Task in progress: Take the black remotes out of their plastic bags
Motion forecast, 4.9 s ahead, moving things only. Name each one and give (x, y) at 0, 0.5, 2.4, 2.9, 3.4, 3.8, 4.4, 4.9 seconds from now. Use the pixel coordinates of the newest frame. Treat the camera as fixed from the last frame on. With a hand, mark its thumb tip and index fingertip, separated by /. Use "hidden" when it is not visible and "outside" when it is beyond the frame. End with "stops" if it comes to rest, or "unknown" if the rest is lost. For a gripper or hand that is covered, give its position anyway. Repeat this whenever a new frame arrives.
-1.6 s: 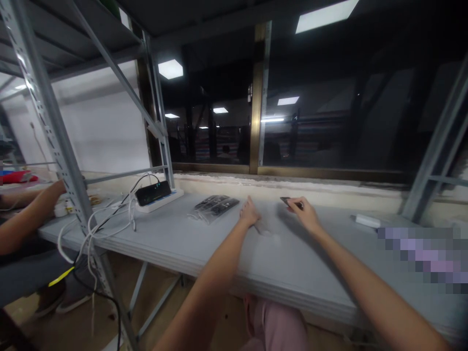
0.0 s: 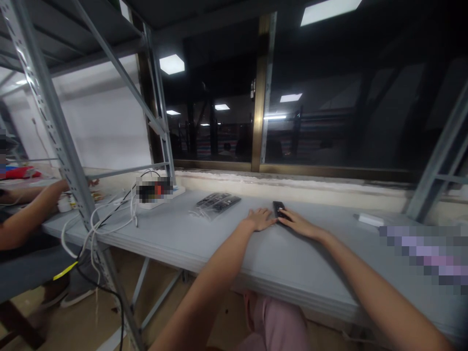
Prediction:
black remote control: (227, 204) (225, 205) (246, 202) (247, 199) (248, 196) (259, 198) (256, 195) (255, 195)
clear plastic bag: (224, 207) (222, 208) (246, 211) (248, 206) (251, 202) (264, 200) (262, 197) (262, 197)
left hand: (280, 221)/(276, 217) (246, 200)/(244, 196) (251, 200)/(246, 202) unknown
right hand: (277, 218)/(278, 211) (279, 216)/(277, 210) (270, 225)/(264, 220) (272, 218)/(267, 213) (276, 217)/(272, 210) (280, 209)/(279, 211) (284, 204)/(280, 201) (285, 202)/(282, 202)

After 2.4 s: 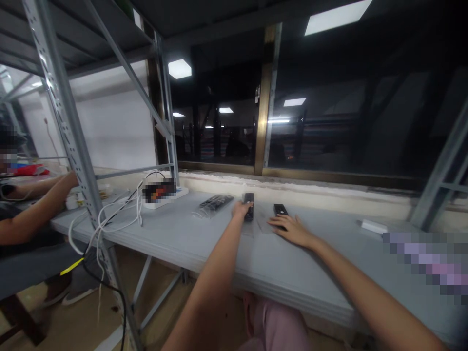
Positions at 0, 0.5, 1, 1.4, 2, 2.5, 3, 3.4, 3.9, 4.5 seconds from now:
black remote control: (249, 205) (250, 202) (251, 199) (261, 201) (259, 198) stops
clear plastic bag: (248, 214) (250, 209) (253, 205) (267, 204) (265, 200) stops
right hand: (272, 228)/(266, 223) (274, 221)/(269, 217) (278, 220)/(274, 214) (282, 212)/(281, 215) (286, 208)/(283, 205) (287, 206)/(285, 205) (284, 209)/(281, 206) (283, 209)/(279, 206) (284, 209)/(283, 205) (283, 211)/(277, 206)

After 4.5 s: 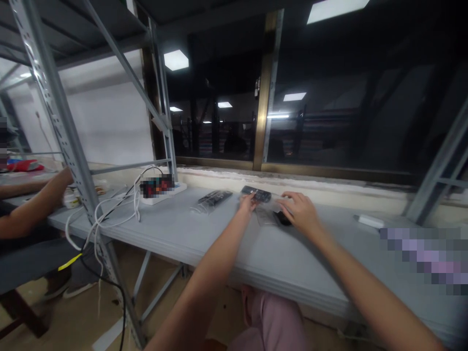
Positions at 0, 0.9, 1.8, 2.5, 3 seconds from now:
black remote control: (256, 194) (257, 194) (264, 196) (264, 200) (269, 200)
left hand: (256, 192)/(250, 195) (256, 193)/(251, 195) (263, 195)/(262, 194) (256, 193)/(256, 194) (251, 192)/(256, 193)

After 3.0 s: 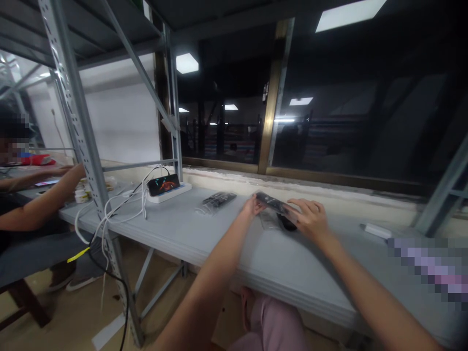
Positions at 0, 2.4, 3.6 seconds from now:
black remote control: (273, 204) (302, 218) (298, 216)
clear plastic bag: (265, 201) (264, 215) (274, 232)
left hand: (256, 195)/(260, 196) (265, 208)/(263, 199) (281, 216)/(278, 215)
right hand: (290, 213)/(282, 206) (296, 218)/(300, 213) (288, 220)/(283, 214)

